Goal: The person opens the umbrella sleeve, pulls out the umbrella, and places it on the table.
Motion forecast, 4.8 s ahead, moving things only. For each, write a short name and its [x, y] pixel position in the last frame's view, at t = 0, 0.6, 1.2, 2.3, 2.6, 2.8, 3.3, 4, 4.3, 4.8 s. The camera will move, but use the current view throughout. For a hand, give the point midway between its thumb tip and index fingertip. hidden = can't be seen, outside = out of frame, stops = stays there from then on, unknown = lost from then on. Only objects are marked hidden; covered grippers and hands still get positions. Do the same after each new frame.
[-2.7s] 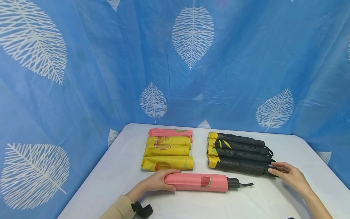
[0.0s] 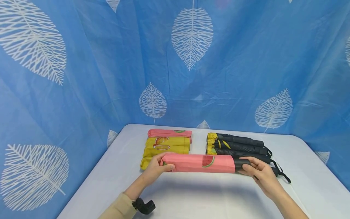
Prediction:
pink watermelon-print umbrella sleeve: [198, 163] [194, 161] [187, 161] [173, 159] [171, 162] [170, 163] [169, 167] [168, 171] stops
black folded umbrella with pink tip: [241, 165] [242, 161] [243, 162] [248, 162] [250, 164] [252, 167] [250, 175] [250, 175] [250, 176] [249, 178]
left hand: [177, 161] [172, 156] [163, 156] [148, 155] [146, 157] [146, 159] [146, 163] [146, 165] [146, 167] [147, 168]
right hand: [242, 162] [254, 158] [263, 159] [286, 161] [291, 165] [294, 168] [290, 173] [290, 173] [288, 175] [284, 178]

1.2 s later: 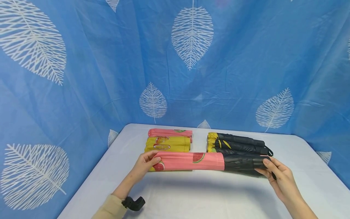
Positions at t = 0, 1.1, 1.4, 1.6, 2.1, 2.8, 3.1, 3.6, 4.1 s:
pink watermelon-print umbrella sleeve: [187, 161] [173, 159] [171, 162] [170, 164] [169, 168] [169, 171] stops
black folded umbrella with pink tip: [243, 162] [249, 162] [251, 165] [252, 167] [251, 175] [251, 175] [250, 176] [250, 178] [249, 179]
left hand: [163, 156] [148, 155] [146, 157] [146, 160] [146, 163] [146, 165] [146, 167] [147, 169] unknown
right hand: [264, 159] [287, 161] [293, 165] [295, 168] [291, 173] [291, 174] [289, 175] [285, 178] unknown

